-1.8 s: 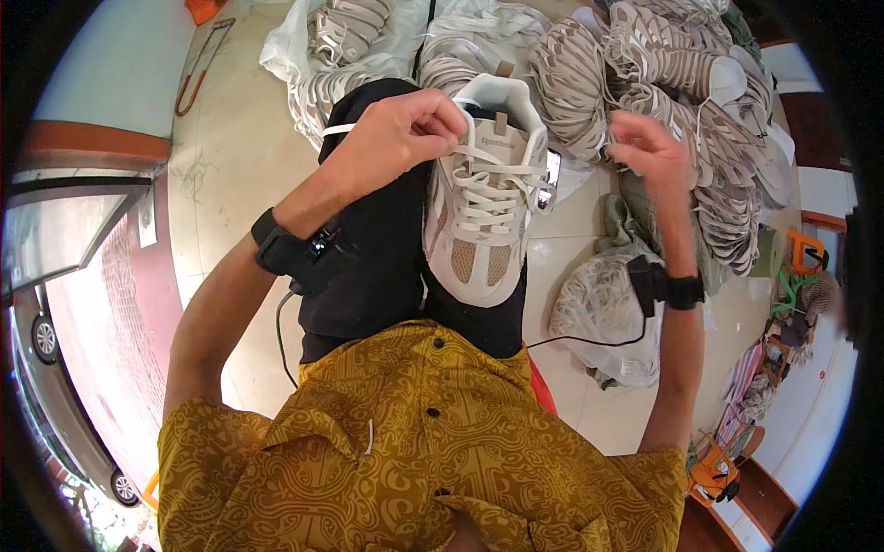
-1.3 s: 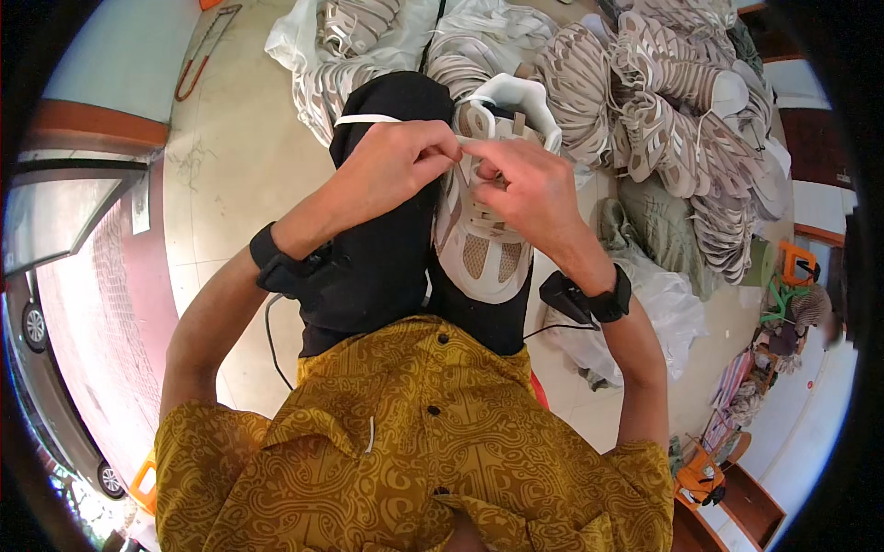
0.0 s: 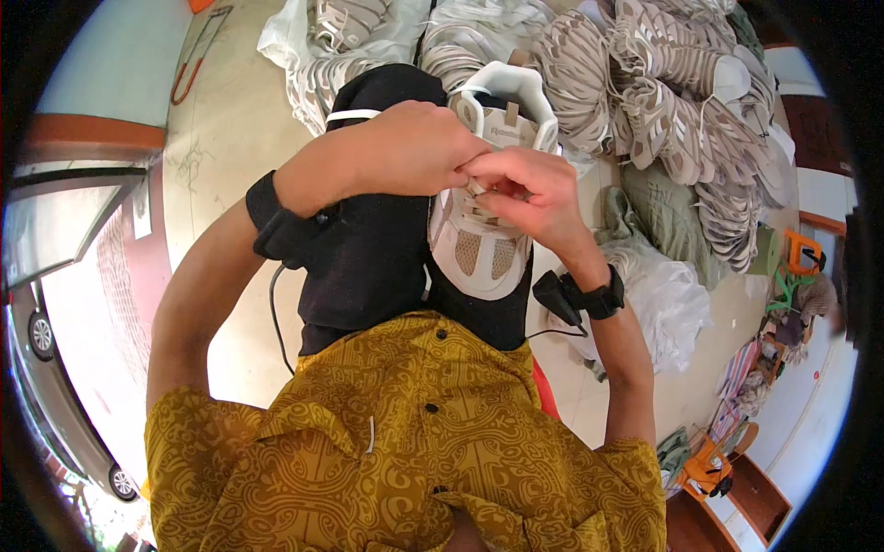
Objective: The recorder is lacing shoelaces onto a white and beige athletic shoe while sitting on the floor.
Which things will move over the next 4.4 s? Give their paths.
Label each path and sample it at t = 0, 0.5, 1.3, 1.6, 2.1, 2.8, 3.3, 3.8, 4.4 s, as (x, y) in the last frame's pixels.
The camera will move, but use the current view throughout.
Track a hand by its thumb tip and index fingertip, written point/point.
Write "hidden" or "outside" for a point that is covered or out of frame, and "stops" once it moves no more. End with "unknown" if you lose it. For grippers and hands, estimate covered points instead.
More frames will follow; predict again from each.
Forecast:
flat off-white shoelace: (478, 186) (492, 174) (497, 179) (504, 188) (490, 176) (487, 176) (496, 181) (499, 167) (498, 163)
left hand: (464, 183)/(480, 166) (455, 168)/(459, 157) (468, 189)/(471, 181) (487, 203)/(486, 196) (460, 166)/(463, 157) (446, 187)/(448, 178) (471, 191)/(472, 183) (458, 158)/(462, 151) (451, 153)/(460, 143)
right hand: (488, 191)/(468, 167) (527, 160)/(520, 140) (520, 164)/(512, 137) (512, 172)/(503, 138) (516, 171)/(502, 143) (520, 165)/(503, 133) (517, 154)/(504, 125) (554, 151)/(542, 117) (630, 120)/(620, 92)

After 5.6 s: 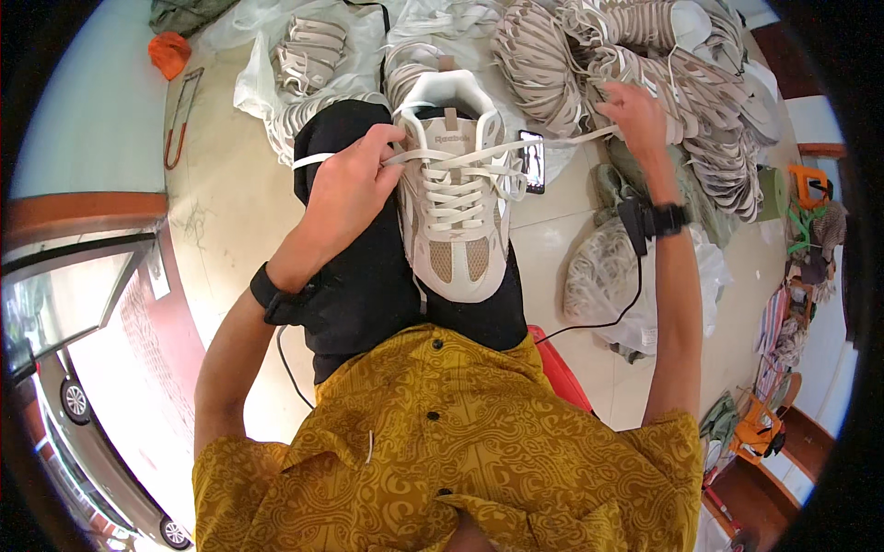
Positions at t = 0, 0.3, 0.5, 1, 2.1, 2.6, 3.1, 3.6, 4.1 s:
flat off-white shoelace: (454, 168) (458, 170) (453, 169) (448, 169) (458, 171) (451, 173) (483, 166) (484, 174) (463, 168)
left hand: (398, 166)/(396, 140) (401, 163)/(399, 156) (395, 159)/(391, 154) (261, 146)/(256, 144) (423, 147)/(424, 138) (429, 146)/(431, 134) (466, 170)/(472, 147) (473, 167)/(472, 156) (415, 146)/(419, 122)
right hand: (603, 104)/(606, 92) (510, 187)/(512, 178) (510, 173)/(512, 175) (506, 160)/(512, 162) (500, 157)/(496, 148) (491, 179)/(480, 173) (513, 154)/(509, 137) (490, 162)/(485, 135) (510, 160)/(506, 141)

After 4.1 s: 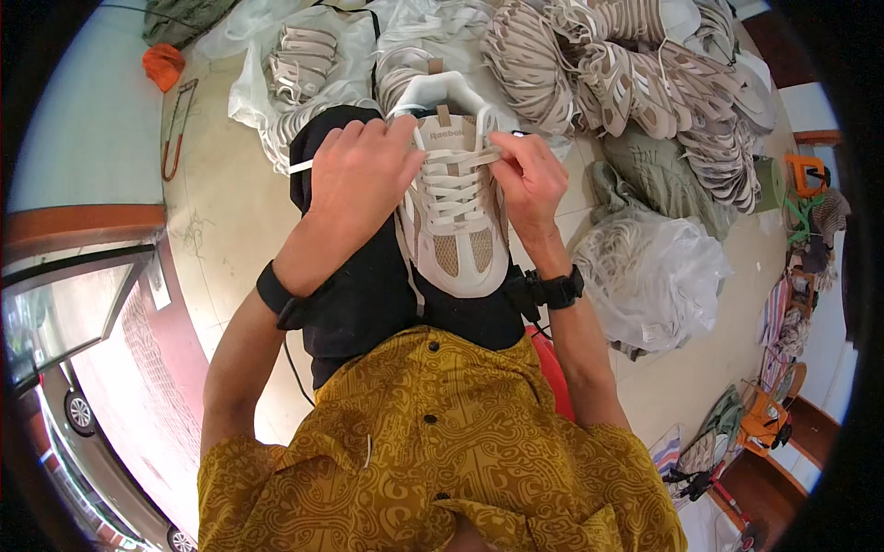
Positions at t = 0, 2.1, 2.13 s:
left hand: (404, 148)/(407, 124) (377, 163)/(386, 136) (375, 163)/(384, 142)
right hand: (500, 159)/(496, 140) (505, 173)/(505, 160) (508, 171)/(509, 161)

